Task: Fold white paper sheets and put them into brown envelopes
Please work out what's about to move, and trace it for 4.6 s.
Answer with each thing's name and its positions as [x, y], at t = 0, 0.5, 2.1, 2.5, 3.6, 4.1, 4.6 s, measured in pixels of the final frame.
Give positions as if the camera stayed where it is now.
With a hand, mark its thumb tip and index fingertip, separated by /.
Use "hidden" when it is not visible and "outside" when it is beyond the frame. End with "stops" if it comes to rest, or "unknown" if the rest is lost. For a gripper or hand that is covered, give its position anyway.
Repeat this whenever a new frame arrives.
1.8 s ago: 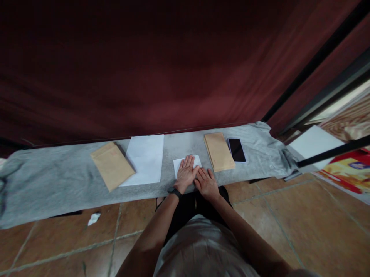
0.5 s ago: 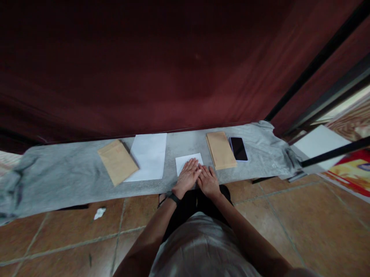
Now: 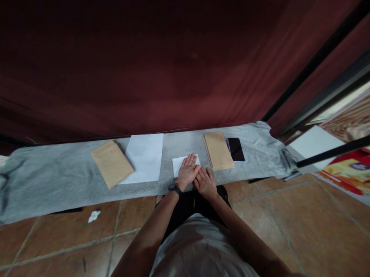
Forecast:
folded white paper: [186, 165] [186, 165] [182, 158] [185, 163] stops
left hand: [199, 167]/[196, 157] [192, 174]/[189, 163] [178, 164]/[183, 162] [174, 169]/[170, 162] [203, 175]/[200, 164] [196, 168]/[192, 158] [186, 169]/[178, 160]
right hand: [194, 180]/[193, 171] [195, 180]/[193, 170] [194, 169]/[192, 169] [196, 170]/[196, 169] [194, 185]/[194, 174] stops

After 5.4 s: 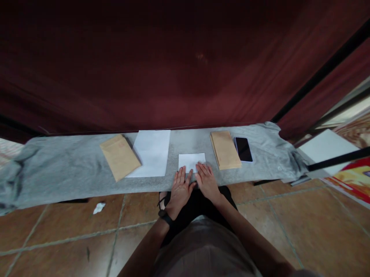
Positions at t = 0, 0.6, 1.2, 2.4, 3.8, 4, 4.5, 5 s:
left hand: [193, 183]/[191, 172] [194, 184]/[193, 172] [198, 179]/[195, 169] [188, 173]/[184, 162] [196, 169]/[190, 159] [205, 168]/[203, 158] [191, 170]/[186, 159] [193, 171]/[187, 160]
right hand: [196, 175]/[195, 166] [194, 167]/[194, 157] [199, 180]/[197, 169] [192, 168]/[191, 160] [203, 183]/[201, 171] [203, 184]/[201, 172] [201, 179]/[200, 170] [195, 165]/[196, 156]

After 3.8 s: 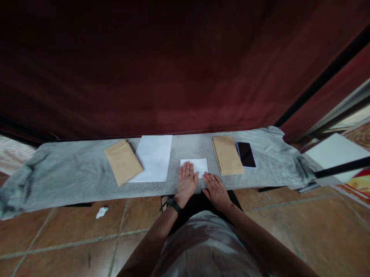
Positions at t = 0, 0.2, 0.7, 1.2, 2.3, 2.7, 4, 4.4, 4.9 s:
brown envelope: [124, 162] [124, 162] [124, 162] [124, 162] [124, 162] [124, 162] [118, 176] [164, 174] [174, 179]
left hand: [197, 174]/[191, 164] [206, 173]/[204, 163] [192, 176]/[187, 165] [194, 176]/[189, 165] [190, 180]/[183, 169] [187, 184]/[180, 172] [127, 184]/[122, 186] [175, 185]/[171, 188] [188, 192]/[189, 193]
right hand: [204, 189]/[202, 176] [205, 190]/[203, 178] [202, 185]/[201, 176] [196, 171]/[197, 161] [198, 176]/[200, 165] [200, 176]/[204, 165] [201, 177]/[204, 165] [187, 178]/[185, 171] [192, 181]/[189, 179]

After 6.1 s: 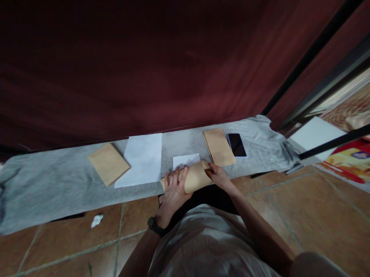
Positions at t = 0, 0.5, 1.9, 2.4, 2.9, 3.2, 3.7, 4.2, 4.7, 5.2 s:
folded white paper: [187, 162] [187, 162] [187, 162] [187, 162] [187, 162] [187, 162] [188, 164] [195, 159] [196, 169] [198, 167]
brown envelope: [187, 179] [192, 188] [203, 200] [200, 202] [178, 192] [163, 183] [162, 183] [162, 183] [162, 184] [165, 183]
left hand: [189, 189]/[187, 169] [195, 197]/[196, 178] [196, 210]/[204, 192] [193, 211]/[200, 191] [179, 200]/[183, 182] [168, 192]/[161, 173] [169, 192]/[161, 173] [169, 192]/[160, 173] [169, 192]/[160, 173] [172, 190]/[165, 171]
right hand: [206, 172]/[204, 170] [217, 192]/[213, 197] [187, 203]/[190, 179] [184, 205]/[175, 187] [198, 193]/[192, 191] [200, 167]/[200, 162] [194, 166]/[202, 160] [205, 162]/[205, 160] [209, 167]/[210, 170] [208, 165]/[211, 170]

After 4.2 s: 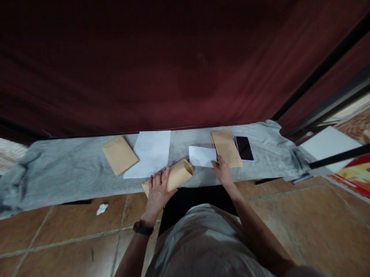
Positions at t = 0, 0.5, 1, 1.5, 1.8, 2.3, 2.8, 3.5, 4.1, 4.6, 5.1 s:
folded white paper: [203, 157] [204, 166] [206, 164] [206, 166] [207, 166] [207, 166] [213, 168] hidden hidden hidden hidden
brown envelope: [169, 178] [168, 178] [171, 178] [182, 175] [185, 177] [186, 176] [188, 173] [188, 158] [194, 154] stops
left hand: [174, 187]/[167, 168] [174, 187]/[168, 168] [177, 186]/[172, 167] [187, 187]/[180, 165] [189, 188]/[186, 166] [189, 187]/[186, 166] [189, 182]/[189, 164] [202, 178]/[199, 175] [196, 171]/[193, 170] [190, 166]/[189, 165] [188, 168]/[185, 165]
right hand: [212, 162]/[212, 160] [215, 166]/[216, 170] [215, 164]/[218, 170] [208, 166]/[208, 173] [206, 172]/[202, 175] [206, 174]/[204, 172] [209, 173]/[207, 171] [205, 170]/[205, 169] [206, 169]/[206, 169] [210, 166]/[209, 165] [206, 173]/[200, 168]

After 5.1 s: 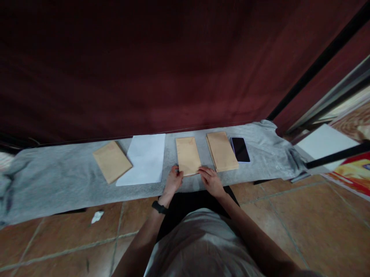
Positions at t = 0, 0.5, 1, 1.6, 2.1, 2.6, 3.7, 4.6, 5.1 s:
left hand: [184, 172]/[181, 169] [193, 150]/[192, 141] [194, 149]/[194, 140] [196, 150]/[196, 142] [197, 156]/[198, 147] [198, 165]/[200, 155] [194, 186]/[197, 175] [189, 182]/[192, 175] [188, 182]/[192, 174]
right hand: [202, 177]/[196, 172] [201, 178]/[196, 173] [200, 179]/[195, 173] [200, 178]/[195, 172] [200, 179]/[196, 173] [201, 178]/[196, 173] [202, 178]/[197, 173] [201, 176]/[197, 173] [195, 169]/[190, 162]

